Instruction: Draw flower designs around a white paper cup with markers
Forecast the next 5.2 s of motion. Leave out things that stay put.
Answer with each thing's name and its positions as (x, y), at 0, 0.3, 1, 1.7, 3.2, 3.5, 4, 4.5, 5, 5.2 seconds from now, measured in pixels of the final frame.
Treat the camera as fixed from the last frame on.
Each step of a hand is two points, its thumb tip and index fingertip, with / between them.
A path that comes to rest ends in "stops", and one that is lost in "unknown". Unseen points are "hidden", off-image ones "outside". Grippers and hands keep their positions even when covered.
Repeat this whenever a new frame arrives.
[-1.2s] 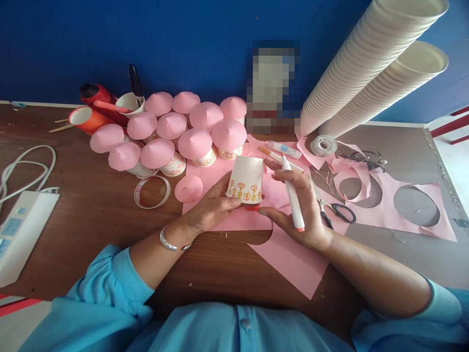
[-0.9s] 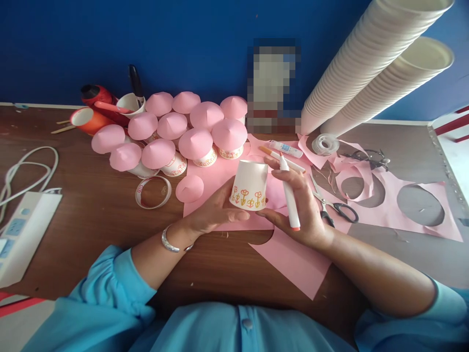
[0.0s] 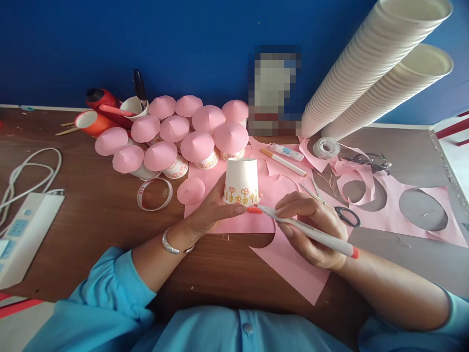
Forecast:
white marker with red end: (309, 232) (305, 229) (301, 227) (305, 227) (309, 227) (306, 228) (302, 226) (299, 225) (300, 227) (301, 229)
left hand: (248, 208)/(250, 171) (249, 208)/(250, 172) (247, 207)/(250, 174) (245, 208)/(248, 174) (238, 195)/(248, 174) (242, 204)/(247, 178) (245, 204)/(249, 182) (247, 205)/(251, 180) stops

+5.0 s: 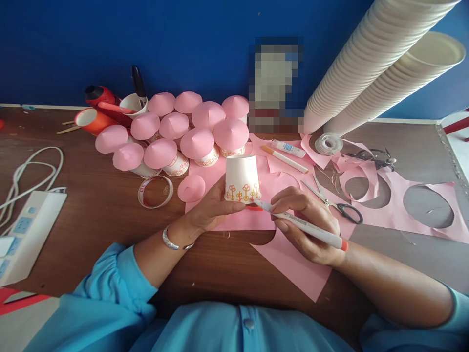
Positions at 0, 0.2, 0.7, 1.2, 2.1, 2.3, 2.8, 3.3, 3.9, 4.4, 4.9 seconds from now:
white paper cup with flower drawings: (242, 180) (241, 180) (241, 179) (241, 179) (241, 179) (241, 179) (242, 179) (241, 178) (251, 181) (251, 188) (243, 181)
white marker with red end: (301, 224) (302, 226) (302, 224) (302, 223) (303, 226) (302, 225) (299, 225) (306, 217) (295, 185) (285, 191) (316, 226)
left hand: (247, 204)/(252, 181) (247, 205)/(251, 180) (246, 204)/(251, 180) (246, 204)/(252, 180) (246, 204)/(252, 179) (247, 206)/(253, 180) (247, 206)/(252, 184) (246, 206)/(252, 184) (243, 202)/(257, 176) (255, 224)/(263, 184) (255, 211)/(257, 178)
right hand: (276, 219)/(272, 216) (278, 220)/(274, 219) (276, 219)/(273, 216) (276, 216)/(273, 213) (277, 219)/(274, 218) (277, 220)/(272, 217) (273, 219)/(270, 216) (289, 220)/(279, 205) (262, 210)/(285, 171) (258, 213)/(274, 178) (301, 233)/(281, 214)

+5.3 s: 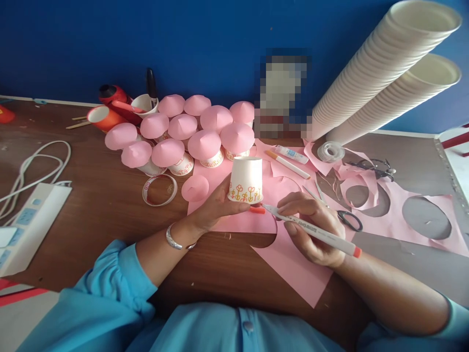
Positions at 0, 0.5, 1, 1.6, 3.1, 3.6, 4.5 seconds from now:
left hand: (254, 205)/(255, 180) (253, 207)/(258, 177) (254, 205)/(258, 178) (253, 206)/(256, 179) (245, 197)/(254, 181) stops
right hand: (284, 221)/(280, 219) (279, 220)/(276, 217) (279, 218)/(275, 214) (280, 222)/(276, 219) (291, 222)/(284, 208) (287, 226)/(278, 216) (288, 226)/(281, 217)

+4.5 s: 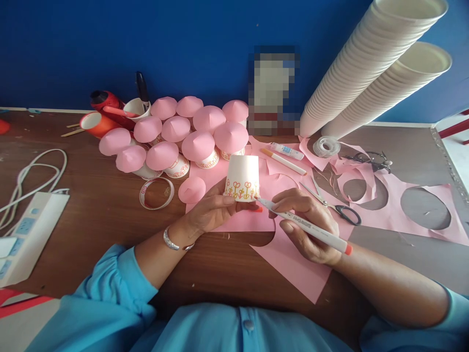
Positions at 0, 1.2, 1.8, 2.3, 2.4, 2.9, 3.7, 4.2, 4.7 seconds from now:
white paper cup with flower drawings: (243, 179) (242, 178) (250, 190) (252, 189) (251, 190) (242, 181) stops
white marker with red end: (303, 224) (307, 221) (291, 194) (287, 196) (287, 195) (310, 217) (295, 230) (293, 230) (298, 231)
left hand: (238, 198)/(251, 184) (236, 198)/(251, 182) (238, 210)/(259, 194) (257, 218)/(257, 178) (256, 215)/(258, 178) (248, 205)/(249, 175) (245, 205)/(248, 174) (247, 206)/(248, 176) (243, 202)/(246, 173)
right hand: (282, 224)/(274, 215) (289, 225)/(276, 211) (256, 222)/(274, 184) (260, 210)/(268, 188) (260, 210)/(268, 188) (294, 228)/(284, 192) (274, 221)/(267, 220) (272, 221)/(267, 220) (276, 223)/(268, 222)

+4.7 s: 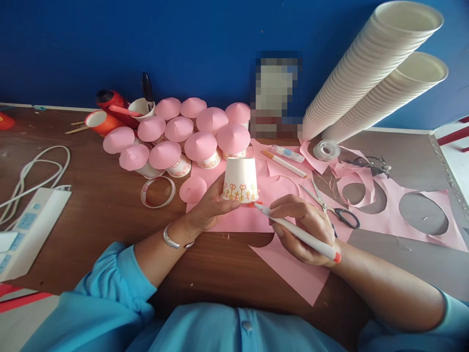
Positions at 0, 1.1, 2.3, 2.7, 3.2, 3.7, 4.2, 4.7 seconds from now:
white paper cup with flower drawings: (240, 180) (242, 182) (248, 189) (252, 188) (242, 180) stops
white marker with red end: (297, 232) (294, 229) (291, 191) (287, 193) (299, 233) (296, 229) (293, 227) (296, 232)
left hand: (243, 202)/(247, 174) (244, 204)/(250, 175) (245, 210)/(256, 185) (257, 215)/(257, 180) (246, 203)/(248, 176) stops
right hand: (276, 223)/(268, 222) (273, 221)/(266, 219) (254, 218)/(270, 176) (256, 213)/(268, 174) (282, 228)/(268, 216) (275, 220)/(268, 214) (275, 219)/(267, 215) (276, 223)/(267, 218)

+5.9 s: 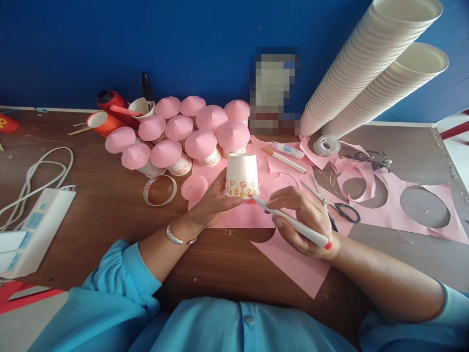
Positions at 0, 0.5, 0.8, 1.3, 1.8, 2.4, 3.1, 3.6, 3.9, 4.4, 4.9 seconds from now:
white paper cup with flower drawings: (242, 176) (241, 176) (240, 175) (246, 176) (253, 182) (242, 173) stops
white marker with red end: (292, 221) (292, 222) (296, 226) (295, 190) (288, 185) (294, 232) (288, 226) (288, 226) (291, 227) (289, 226) (289, 224)
left hand: (246, 199)/(248, 168) (244, 199)/(247, 169) (243, 197)/(246, 169) (238, 194)/(252, 173) (251, 206)/(257, 180) (243, 194)/(249, 171) stops
right hand: (273, 215)/(265, 210) (275, 216)/(267, 211) (279, 221)/(270, 214) (262, 208)/(273, 176) (259, 205)/(272, 168) (275, 223)/(265, 218) (272, 219)/(263, 214) (272, 220)/(262, 215) (274, 220)/(266, 217) (272, 218)/(263, 215) (274, 218)/(265, 213)

